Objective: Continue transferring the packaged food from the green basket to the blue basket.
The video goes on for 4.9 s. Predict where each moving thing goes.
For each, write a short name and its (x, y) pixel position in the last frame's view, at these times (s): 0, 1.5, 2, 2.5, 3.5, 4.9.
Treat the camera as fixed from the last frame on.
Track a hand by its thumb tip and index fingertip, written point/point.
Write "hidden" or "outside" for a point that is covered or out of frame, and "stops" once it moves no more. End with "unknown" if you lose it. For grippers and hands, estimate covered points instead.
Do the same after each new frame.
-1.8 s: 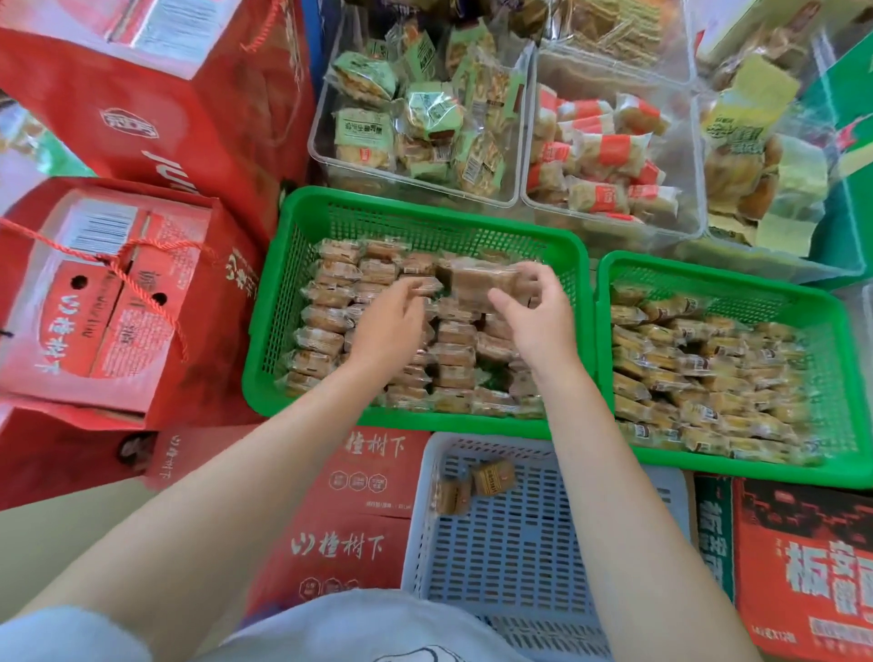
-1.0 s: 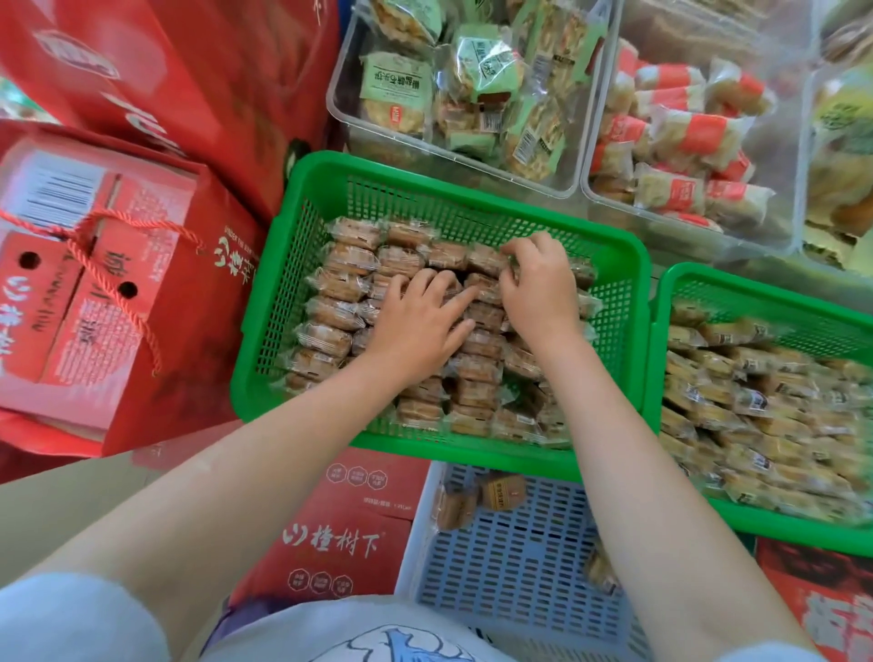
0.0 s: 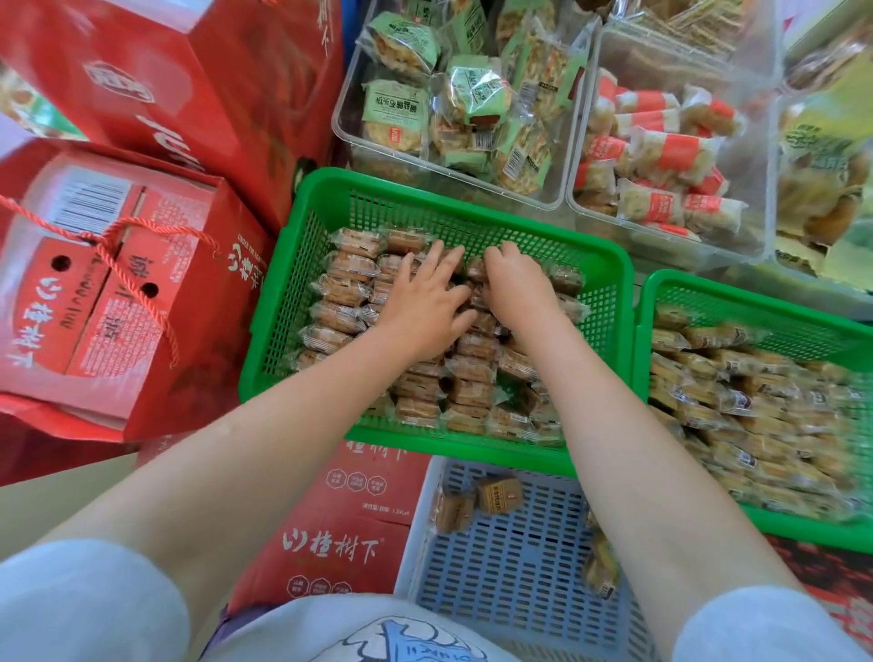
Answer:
clear-wrapped brown cracker packet: (480, 269) (507, 373) (480, 514) (501, 597) (492, 405) (479, 278)
left hand: (475, 307)/(462, 297) (454, 351)/(459, 347) (406, 464)/(406, 491) (418, 537)/(413, 559) (441, 361)/(455, 393) (406, 351)/(395, 303)
right hand: (496, 280)/(493, 263) (552, 383)/(544, 368) (562, 502)/(548, 522) (632, 598)/(602, 617) (511, 406)/(525, 386) (499, 278)/(491, 275)

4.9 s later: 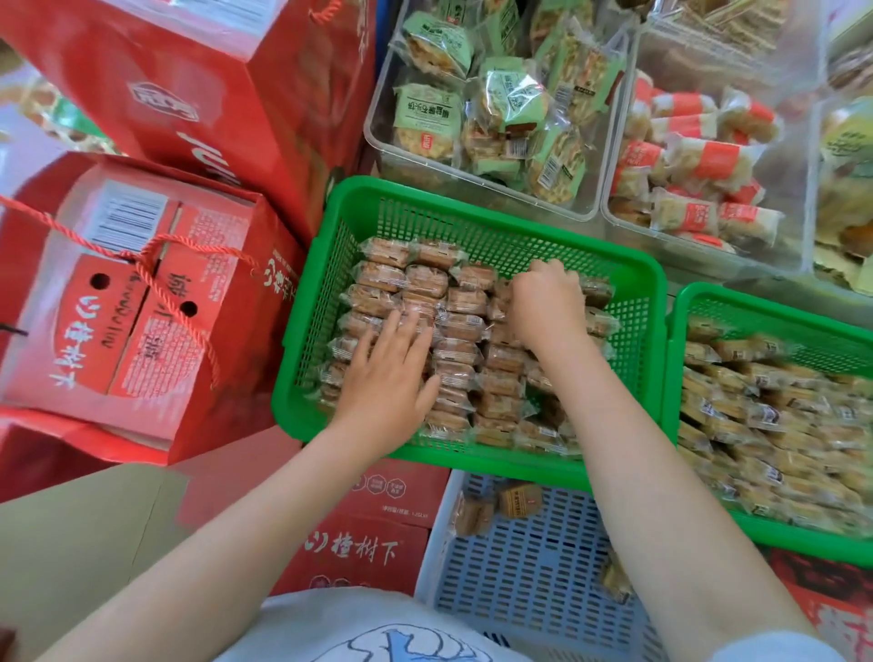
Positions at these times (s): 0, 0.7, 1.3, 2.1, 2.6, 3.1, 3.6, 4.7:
clear-wrapped brown cracker packet: (475, 276) (468, 276) (470, 267) (511, 435) (479, 659) outside outside outside
left hand: (438, 366)/(426, 315) (431, 384)/(422, 341) (428, 388)/(420, 346) (426, 376)/(450, 356) (456, 642)/(453, 600) outside outside outside
right hand: (531, 290)/(522, 286) (491, 274)/(483, 254) (494, 274)/(485, 251) (558, 444)/(554, 442) outside outside outside outside

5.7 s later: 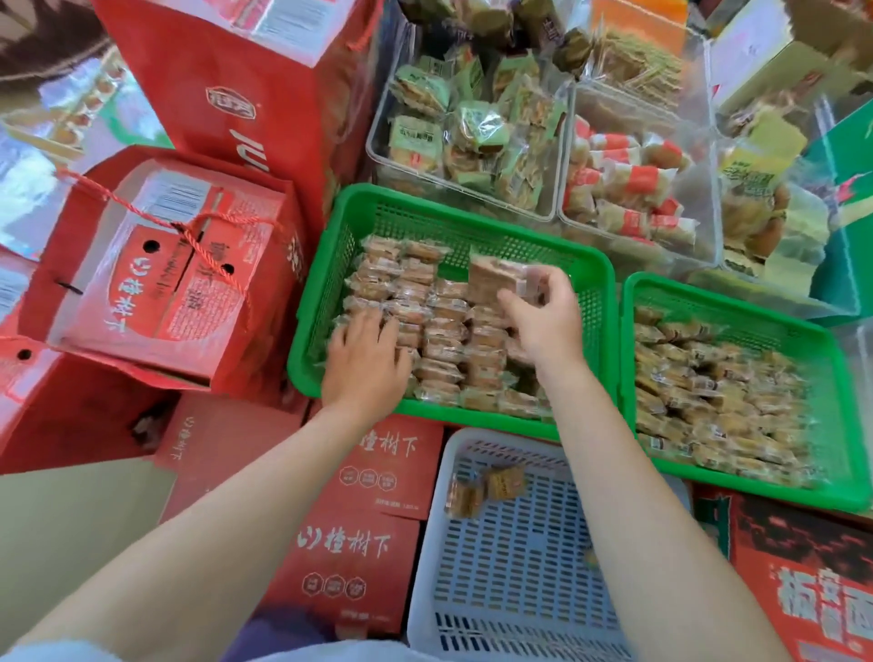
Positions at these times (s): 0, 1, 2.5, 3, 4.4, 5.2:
clear-wrapped brown cracker packet: (501, 281) (453, 269) (450, 268) hidden (494, 281) (494, 281)
clear-wrapped brown cracker packet: (452, 289) (452, 289) hidden (451, 274) (513, 480) (474, 483)
left hand: (404, 344)/(388, 317) (401, 360)/(387, 326) (402, 357)/(390, 323) (440, 317)/(431, 276) (443, 450)/(445, 472) (411, 443)/(412, 469)
right hand: (501, 288)/(517, 274) (466, 282)/(461, 277) (458, 284)/(462, 264) (460, 284)/(461, 259) (600, 478)/(570, 503) (542, 463)/(520, 480)

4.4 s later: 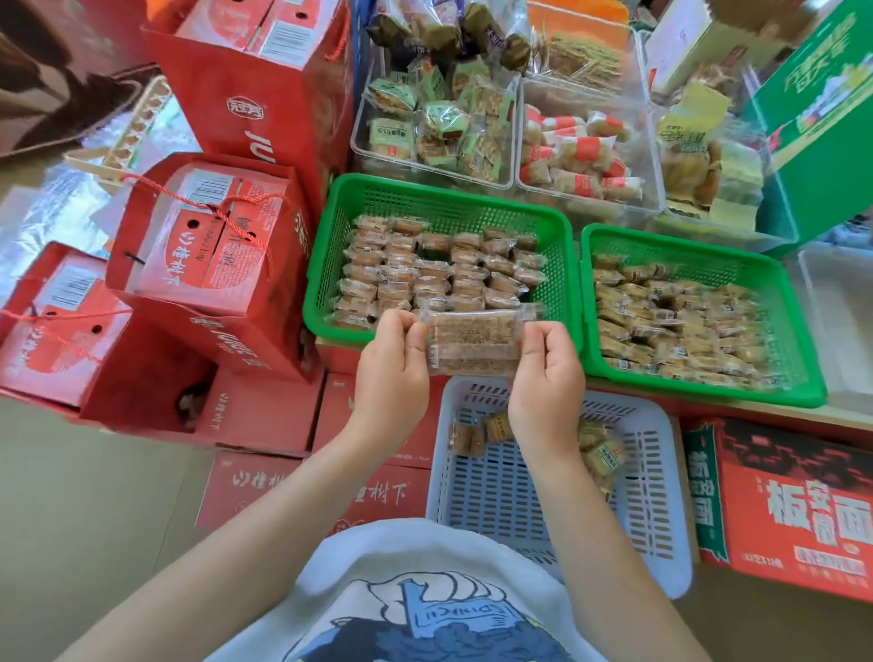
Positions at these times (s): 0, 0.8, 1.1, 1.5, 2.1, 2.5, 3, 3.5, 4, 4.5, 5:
clear-wrapped brown cracker packet: (473, 341) (446, 350) (434, 342) (433, 300) (439, 236) (433, 234) (431, 235) (429, 241) (434, 247) stops
clear-wrapped brown cracker packet: hidden hidden hidden hidden hidden hidden hidden hidden (428, 265) (423, 244) (446, 281)
left hand: (419, 323)/(422, 339) (396, 325)/(397, 337) (393, 309)/(397, 324) (390, 265)/(407, 270) (410, 285)/(403, 253) (409, 283)/(402, 251) (413, 271)/(398, 239) (412, 271)/(401, 238) (418, 288)/(409, 259) (415, 289)/(407, 261) (419, 242)/(434, 248)
right hand: (532, 324)/(513, 345) (494, 327)/(477, 337) (476, 312)/(468, 329) (463, 270)/(458, 282) (449, 241)/(450, 226) (446, 235)/(436, 216) (451, 250)/(443, 232) (440, 256)/(438, 242) (442, 268)/(440, 260) (437, 243)/(431, 245) (482, 272)/(479, 268)

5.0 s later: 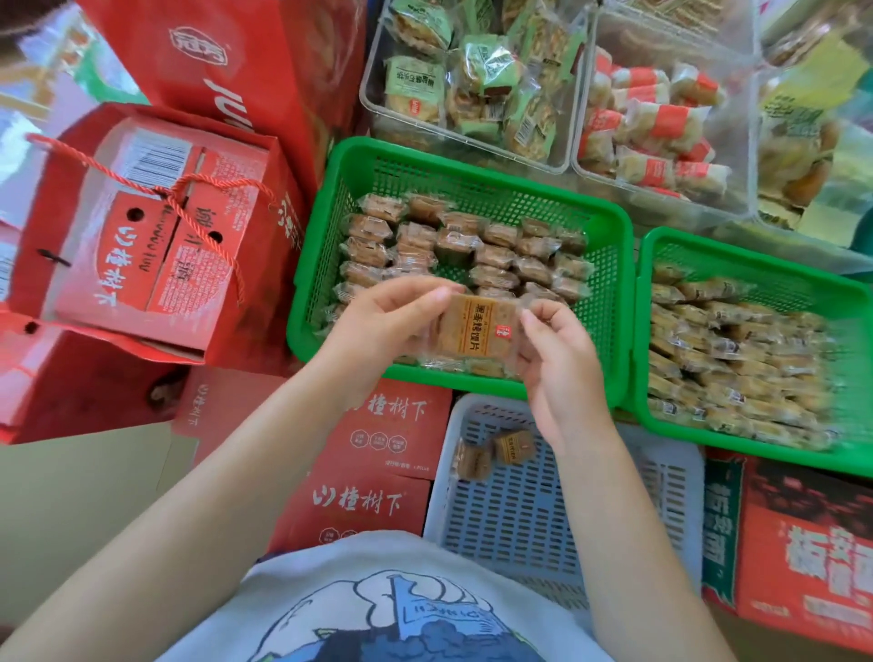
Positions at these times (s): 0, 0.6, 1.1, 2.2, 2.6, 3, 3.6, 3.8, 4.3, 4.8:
clear-wrapped brown cracker packet: (476, 330) (487, 412) (519, 420) (474, 254) (455, 256) (453, 267) stops
clear-wrapped brown cracker packet: hidden (449, 293) (449, 293) (449, 293) (449, 293) (449, 293) (455, 288) (457, 292) (462, 280) (521, 305)
left hand: (445, 281)/(464, 289) (442, 382)/(444, 400) (472, 429)/(471, 436) (417, 333)/(414, 304) (416, 336)/(409, 309) (414, 336)/(407, 312) (431, 330)/(431, 295) (428, 332)/(428, 290) (434, 324)/(428, 278) (478, 339)/(481, 273)
right hand: (524, 318)/(522, 317) (550, 400)/(545, 408) (581, 411)/(580, 416) (480, 261)/(495, 243) (489, 277)/(471, 258) (463, 288)/(466, 280) (480, 287)/(477, 292) (478, 291)/(477, 296) (492, 277)/(485, 280) (548, 310)/(523, 298)

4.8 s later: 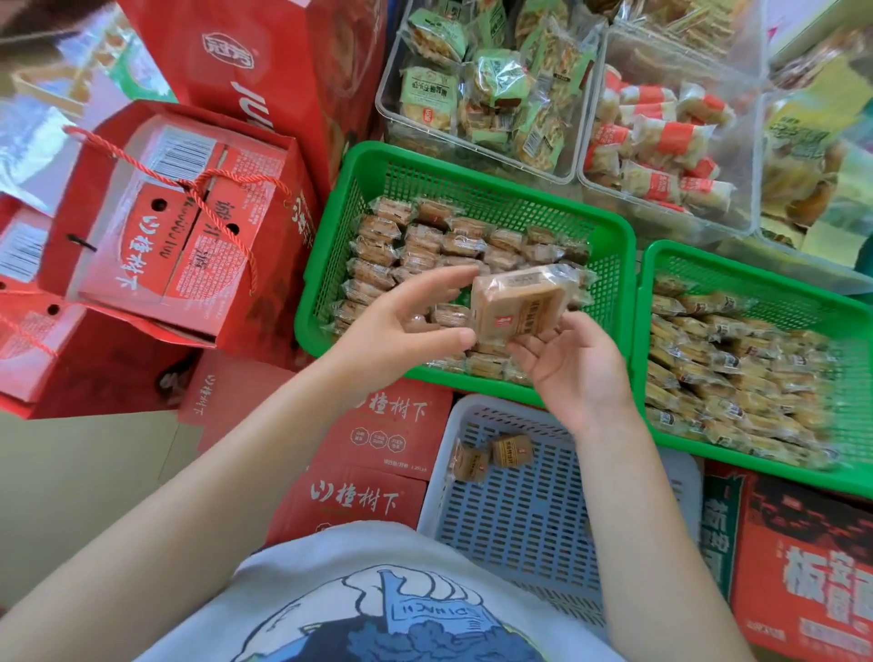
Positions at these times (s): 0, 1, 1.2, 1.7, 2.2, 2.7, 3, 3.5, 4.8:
clear-wrapped brown cracker packet: (520, 304) (494, 454) (498, 467) (512, 439) (482, 364) (474, 274) (457, 285) (450, 282) hidden
clear-wrapped brown cracker packet: (452, 315) (452, 315) (452, 315) (452, 315) (452, 315) (452, 315) (452, 315) (452, 315) (454, 290)
left hand: (476, 333)/(482, 271) (436, 422)/(443, 443) (436, 433)/(442, 463) (450, 410)/(468, 432) (430, 344)/(426, 391) (436, 328)/(437, 287) (435, 324)/(427, 278) (428, 331)/(425, 299) (421, 326)/(410, 318)
right hand: (547, 311)/(523, 298) (566, 431)/(530, 441) (567, 441)/(541, 454) (609, 427)/(583, 440) (529, 351)/(488, 371) (489, 287)/(495, 261) (479, 293)/(469, 265) (460, 300)/(461, 296) (466, 304)/(471, 281)

